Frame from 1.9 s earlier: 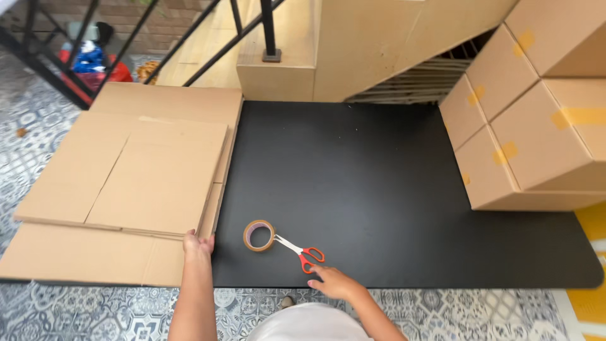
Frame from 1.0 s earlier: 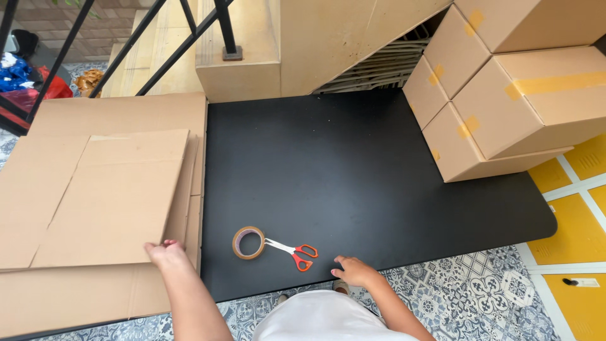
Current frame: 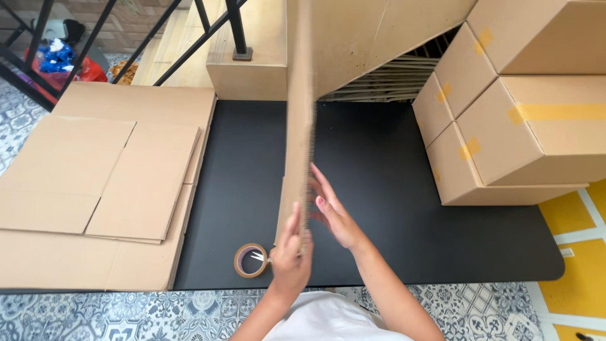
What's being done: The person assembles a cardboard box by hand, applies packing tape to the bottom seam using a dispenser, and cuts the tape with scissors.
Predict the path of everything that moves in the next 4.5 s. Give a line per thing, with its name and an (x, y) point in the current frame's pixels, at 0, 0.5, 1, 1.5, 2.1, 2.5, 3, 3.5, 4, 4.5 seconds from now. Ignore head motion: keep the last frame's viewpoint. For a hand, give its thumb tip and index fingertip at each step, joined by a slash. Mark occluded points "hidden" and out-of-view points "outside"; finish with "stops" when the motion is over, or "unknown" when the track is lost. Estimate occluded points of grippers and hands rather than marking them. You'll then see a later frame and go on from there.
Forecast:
brown cardboard box: (299, 142) (353, 142) (355, 139) (351, 145) (362, 148) (348, 149) (328, 138) (341, 141) (339, 131) (342, 132)
left hand: (308, 234)/(304, 243) (361, 227)/(357, 227) (367, 247)/(365, 204) (336, 232)/(323, 200) (340, 190)/(337, 199) (351, 231)/(347, 234) (317, 220)/(312, 199) (299, 220)/(289, 225) (298, 168)/(294, 153) (291, 192)/(304, 168)
right hand: (317, 197)/(311, 167) (355, 182)/(354, 151) (352, 176)/(355, 148) (362, 178)/(363, 154) (397, 183)/(401, 153) (426, 180)/(413, 149) (394, 141)/(376, 117) (401, 140)/(389, 116) stops

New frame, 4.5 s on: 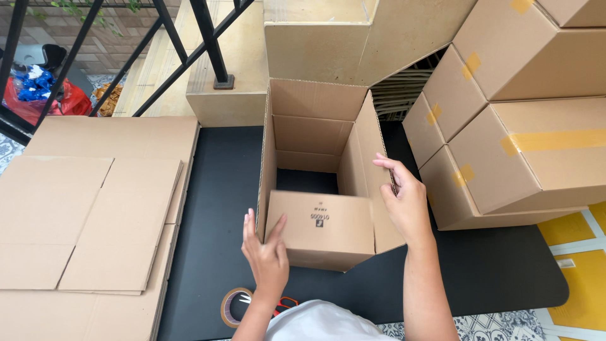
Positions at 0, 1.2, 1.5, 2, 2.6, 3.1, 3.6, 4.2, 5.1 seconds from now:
brown cardboard box: (324, 180) (320, 181) (323, 184) (326, 196) (327, 196) (335, 200) (339, 199) (325, 207) (328, 208)
left hand: (272, 244)/(285, 218) (287, 255)/(281, 232) (289, 259)/(282, 236) (292, 258)/(284, 234) (297, 260)/(292, 243) (297, 256)/(268, 236) (300, 264)/(284, 245) (316, 284)/(328, 262) (320, 205)/(315, 176)
right hand: (390, 190)/(374, 165) (344, 104)/(338, 105) (351, 107)/(331, 103) (326, 167)/(326, 157) (312, 149)/(312, 147) (313, 125)/(308, 123) (364, 173)/(386, 160) (350, 189)/(364, 171) (314, 287)/(320, 245)

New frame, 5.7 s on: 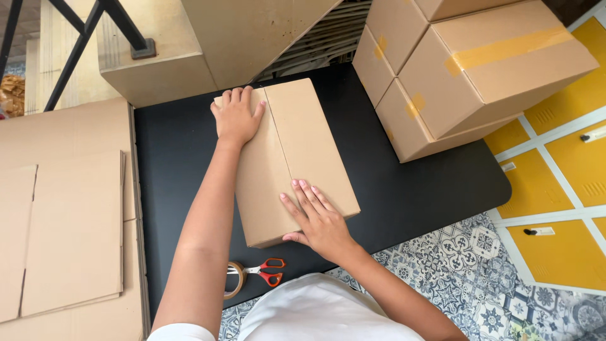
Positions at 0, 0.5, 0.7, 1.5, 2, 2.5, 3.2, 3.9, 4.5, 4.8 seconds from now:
roll of brown packing tape: (232, 280) (232, 280) (232, 280) (218, 265) (210, 252) (192, 245) (278, 202) (300, 186) (293, 169) (298, 168)
left hand: (262, 102)/(251, 91) (283, 182)/(286, 155) (270, 238)/(279, 224) (214, 279)/(205, 280) (212, 259)/(202, 261) (200, 255)/(194, 250) (265, 205)/(266, 200) (289, 189)/(293, 198) (282, 186)/(254, 170) (309, 197)/(293, 189)
right hand: (281, 240)/(279, 196) (281, 240)/(283, 196) (281, 241)/(285, 196) (276, 238)/(281, 195) (278, 238)/(283, 194) (278, 238)/(282, 195) (281, 235)/(291, 210) (310, 176)/(309, 153) (306, 139)/(306, 141) (303, 133)/(305, 138)

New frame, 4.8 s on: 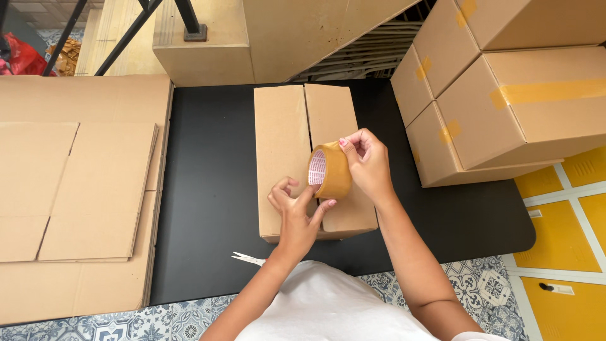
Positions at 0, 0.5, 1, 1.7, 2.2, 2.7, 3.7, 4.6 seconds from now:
roll of brown packing tape: (329, 171) (325, 174) (318, 154) (315, 147) (309, 153) (308, 143) (301, 138) (303, 138)
left hand: (335, 202)/(320, 191) (325, 198)/(319, 198) (324, 175)/(318, 165) (330, 221)/(319, 152) (313, 171)/(307, 134) (306, 159)/(300, 125) (300, 150)/(293, 118) (305, 150)/(307, 145)
right hand: (341, 138)/(341, 143) (328, 131)/(328, 134) (318, 99)/(318, 101) (309, 89)/(309, 96) (307, 80)/(308, 81) (304, 77)/(304, 80) (303, 77)/(302, 80) (291, 78)/(299, 74)

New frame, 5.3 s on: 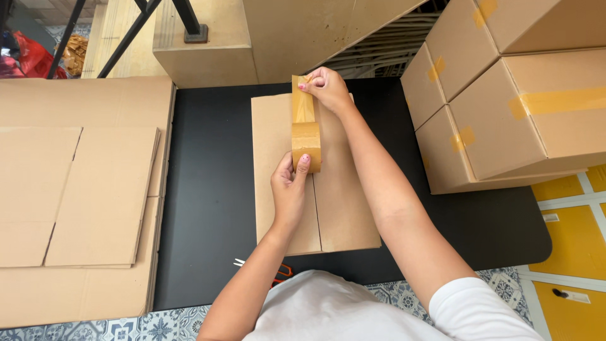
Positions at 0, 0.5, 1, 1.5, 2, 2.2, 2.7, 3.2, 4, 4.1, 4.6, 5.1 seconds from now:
right hand: (300, 87)/(307, 81) (294, 89)/(304, 82) (297, 92)/(303, 84) (300, 92)/(306, 84) (301, 92)/(308, 85) (301, 93)/(308, 87) (288, 103)/(314, 95) (289, 102)/(311, 102) (303, 119)/(316, 108) (309, 110)/(314, 101) (297, 85)/(309, 101) (309, 141)/(313, 143)

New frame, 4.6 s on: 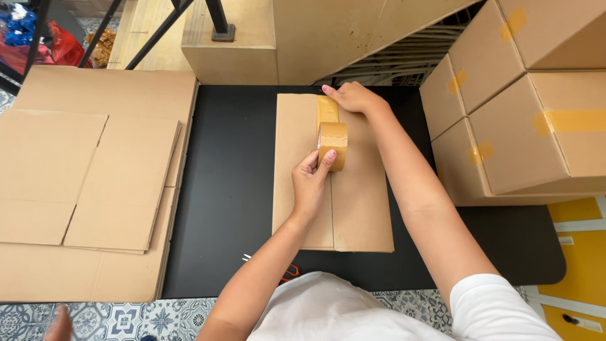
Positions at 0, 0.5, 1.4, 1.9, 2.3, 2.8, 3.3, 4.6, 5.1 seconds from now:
brown cardboard box: (331, 172) (331, 175) (327, 173) (327, 169) (327, 164) (332, 160) stops
roll of brown packing tape: (332, 146) (334, 145) (330, 140) (330, 143) (336, 170) (341, 216) (344, 250) (345, 264) (346, 264)
left hand: (335, 153)/(336, 147) (338, 150)/(338, 149) (336, 249)/(305, 193) (344, 238)/(319, 196) (344, 230)/(320, 189) (329, 222)/(312, 185) (330, 221)/(312, 180) (340, 217)/(323, 181) (338, 219)/(324, 183)
right hand: (323, 87)/(332, 104) (334, 141)/(335, 144) (330, 132)/(320, 142) (327, 142)/(320, 144) (342, 168)/(337, 168) (334, 210)/(333, 219) (345, 243)/(337, 255) (348, 253)/(341, 267) (349, 253)/(342, 267)

